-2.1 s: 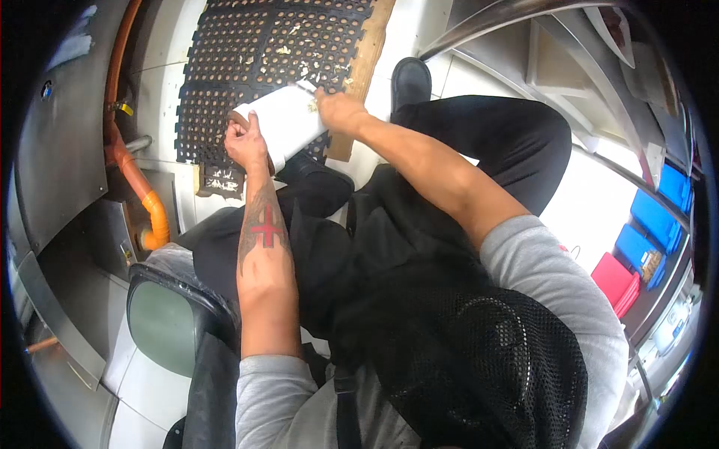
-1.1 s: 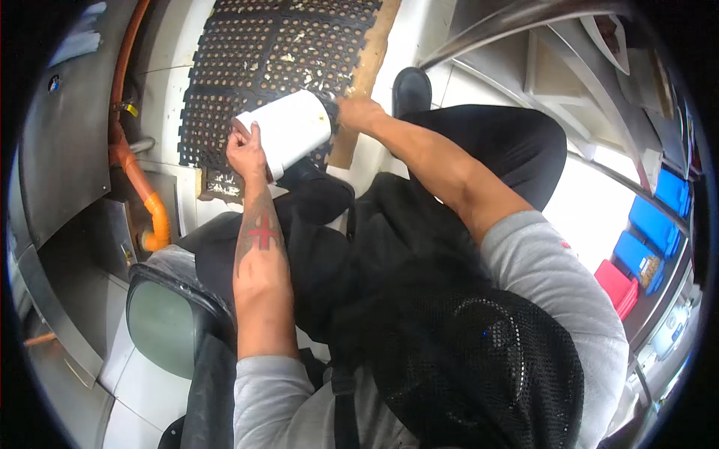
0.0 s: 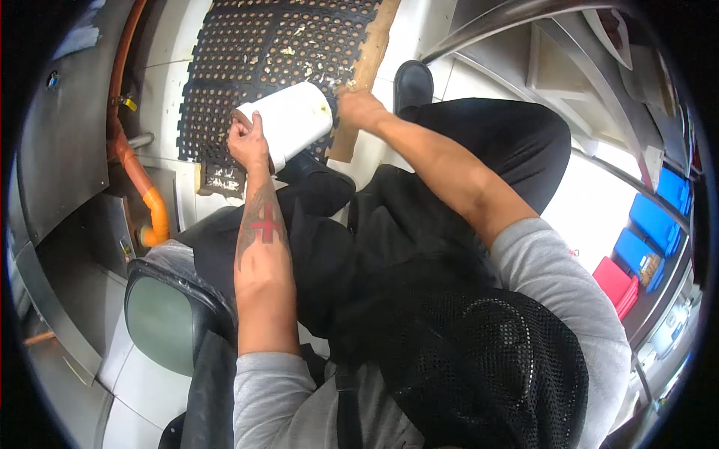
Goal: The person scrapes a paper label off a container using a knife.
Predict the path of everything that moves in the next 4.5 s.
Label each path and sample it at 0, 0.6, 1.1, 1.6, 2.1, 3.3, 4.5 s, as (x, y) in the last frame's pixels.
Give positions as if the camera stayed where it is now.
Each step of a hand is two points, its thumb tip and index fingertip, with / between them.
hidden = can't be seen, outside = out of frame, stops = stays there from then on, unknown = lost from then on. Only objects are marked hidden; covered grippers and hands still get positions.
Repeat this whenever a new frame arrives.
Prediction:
white plastic tub with brown lid: (285, 123) (280, 121) (287, 114) (294, 108) (268, 117) stops
knife with yellow handle: (337, 97) (294, 107) (324, 87) (339, 83) (359, 72) (415, 97) (428, 91)
left hand: (257, 108)/(251, 131) (246, 108)/(246, 133) (254, 97)/(255, 121) (262, 87)/(260, 106) (289, 90)/(275, 102) (339, 91)/(346, 81) (161, 263)/(156, 269)
right hand: (343, 102)/(342, 95) (317, 112)/(314, 106) (332, 102)/(327, 93) (348, 92)/(345, 87) (371, 82)/(377, 68) (439, 90)/(435, 68) (460, 86)/(448, 66)

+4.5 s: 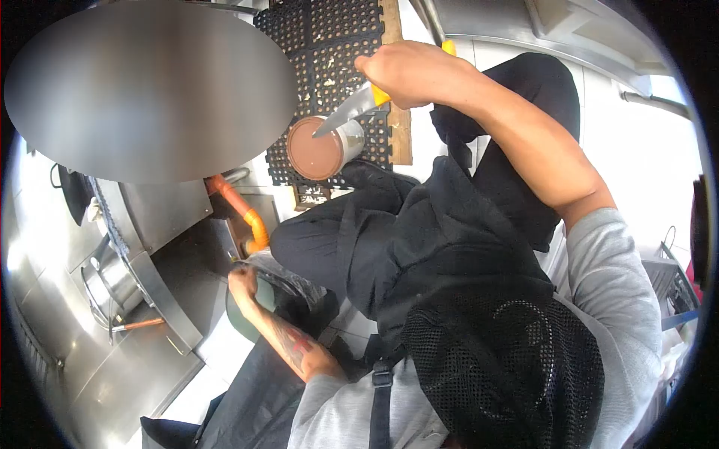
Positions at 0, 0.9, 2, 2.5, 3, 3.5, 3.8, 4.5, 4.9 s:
knife with yellow handle: (373, 97) (366, 112) (366, 123) (369, 122) (368, 123) (368, 78) (345, 113) (312, 141) (326, 119)
left hand: (249, 260)/(247, 265) (348, 260)/(357, 245) (515, 352)/(561, 320) (508, 355)/(556, 322) (487, 332)/(528, 297) (345, 139)/(322, 140) (304, 129)/(297, 142) (289, 141)/(294, 149) (293, 140)/(297, 150)
right hand: (401, 77)/(381, 67) (388, 102)/(373, 87) (394, 119)/(384, 105) (396, 119)/(387, 105) (393, 116)/(387, 102) (366, 87)/(373, 73) (344, 116)/(354, 119) (316, 145)/(320, 138) (329, 129)/(330, 122)

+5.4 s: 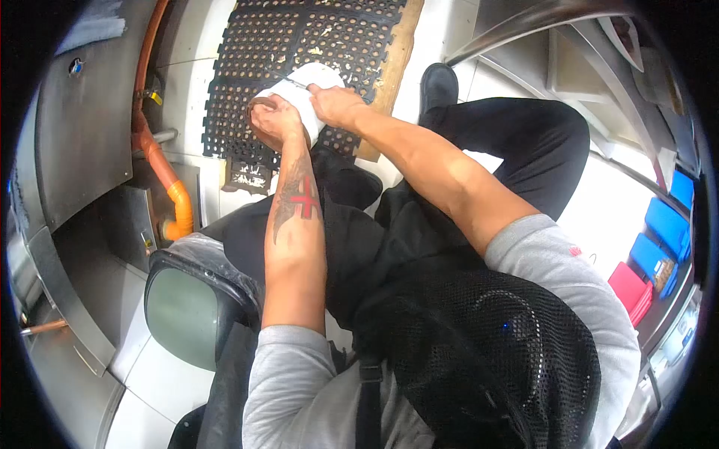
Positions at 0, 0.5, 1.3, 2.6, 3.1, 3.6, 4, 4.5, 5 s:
knife with yellow handle: (308, 88) (321, 83) (323, 87) (316, 95) (312, 92) (321, 82) (327, 89) (308, 87) (335, 75)
left hand: (271, 90)/(271, 105) (276, 85)/(274, 101) (287, 87)/(285, 102) (273, 89)/(276, 107) (272, 88)/(274, 105) (280, 83)/(279, 100) (276, 82)/(280, 102) (267, 86)/(269, 103) (270, 88)/(273, 107)
right hand: (313, 97)/(316, 93) (325, 92)/(325, 84) (326, 94)/(328, 92) (330, 102)/(331, 97) (334, 101)/(330, 94) (338, 96)/(334, 90) (341, 97)/(339, 91) (324, 96)/(322, 91) (339, 85)/(337, 82)

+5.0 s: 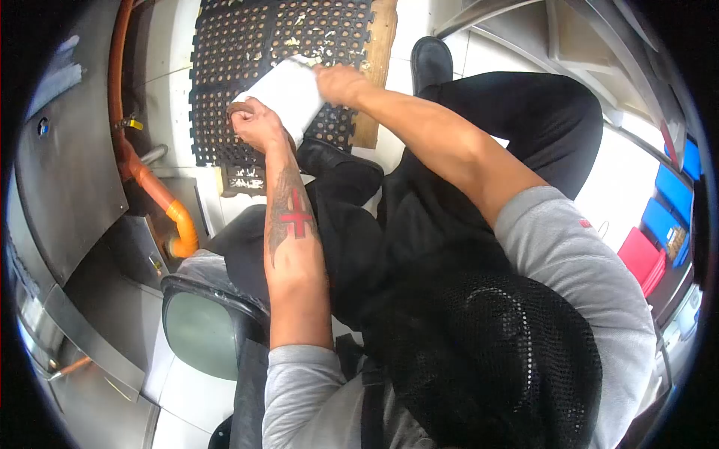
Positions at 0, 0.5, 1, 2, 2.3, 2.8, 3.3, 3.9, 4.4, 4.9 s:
white plastic tub with brown lid: (280, 102) (283, 98) (282, 97) (279, 100) (277, 99) (277, 100) (279, 98) (274, 96) (279, 101) (297, 103)
knife with yellow handle: (313, 68) (308, 68) (306, 66) (308, 75) (296, 77) (320, 70) (287, 81) (282, 90) (357, 23) (402, 66)
left hand: (245, 95)/(253, 115) (257, 84)/(259, 105) (252, 86)/(254, 109) (241, 92)/(246, 115) (240, 90)/(243, 114) (237, 91)/(241, 114) (240, 88)/(244, 110) (230, 90)/(239, 107) (299, 76)/(280, 79) (212, 96)/(197, 91)
right hand: (318, 79)/(317, 75) (315, 79)/(311, 72) (315, 77)/(312, 71) (316, 86)/(310, 75) (320, 87)/(307, 76) (333, 83)/(326, 72) (302, 92)/(293, 77) (319, 95)/(302, 78) (377, 37)/(371, 19) (436, 65)/(432, 36)

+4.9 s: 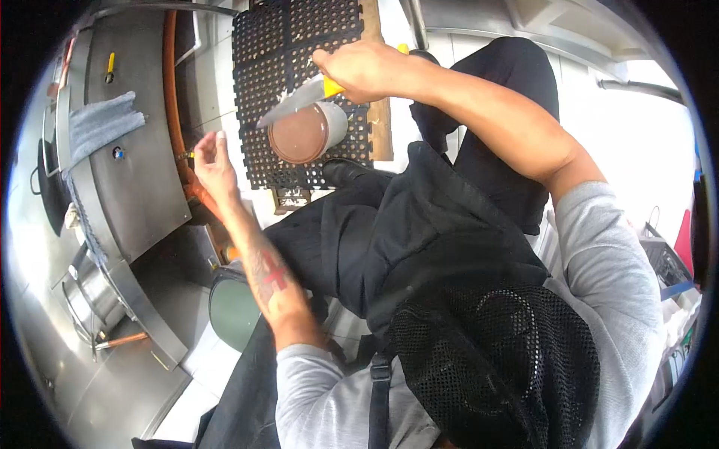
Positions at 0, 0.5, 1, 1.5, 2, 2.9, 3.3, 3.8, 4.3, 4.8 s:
white plastic tub with brown lid: (307, 130) (307, 130) (307, 130) (307, 130) (307, 130) (308, 124) (327, 126) (327, 131) (309, 140) (305, 133)
knife with yellow handle: (321, 88) (329, 110) (327, 106) (340, 80) (344, 79) (350, 39) (348, 54) (352, 106) (330, 120) (313, 127)
left hand: (227, 133)/(220, 130) (301, 149)/(298, 114) (250, 143)/(250, 141) (193, 268)/(205, 279) (211, 257)/(209, 253) (310, 124)/(297, 130) (307, 132)/(300, 136) (318, 131)/(307, 140) (305, 143)/(293, 150) (293, 139)/(286, 145)
right hand: (348, 76)/(335, 58) (363, 94)/(343, 80) (365, 96)/(345, 79) (369, 75)/(351, 56) (370, 72)/(356, 52) (365, 43)/(346, 20) (367, 55)/(355, 43) (354, 123)/(353, 116) (335, 137)/(333, 127) (328, 130)/(326, 125)

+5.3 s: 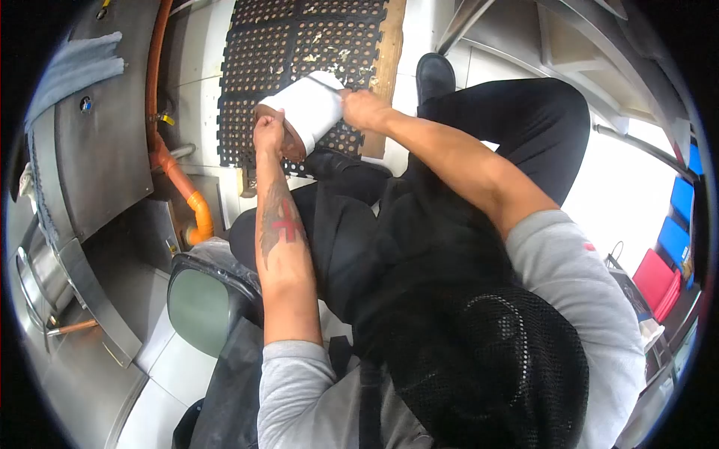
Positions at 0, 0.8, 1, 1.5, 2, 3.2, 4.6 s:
white plastic tub with brown lid: (301, 113) (301, 103) (303, 103) (296, 105) (293, 105) (294, 101) (285, 112)
knife with yellow handle: (338, 92) (316, 104) (347, 80) (322, 99) (321, 86) (313, 93) (316, 85)
left hand: (283, 108)/(277, 120) (267, 93)/(273, 104) (274, 92)/(279, 108) (275, 105)/(273, 116) (267, 108)/(269, 116) (264, 107)/(269, 112) (270, 113)/(265, 129)
right hand: (342, 109)/(337, 99) (336, 102)/(333, 95) (351, 88)/(353, 81) (333, 106)/(329, 98) (332, 93)/(328, 83) (330, 101)/(316, 88) (322, 92)/(319, 88)

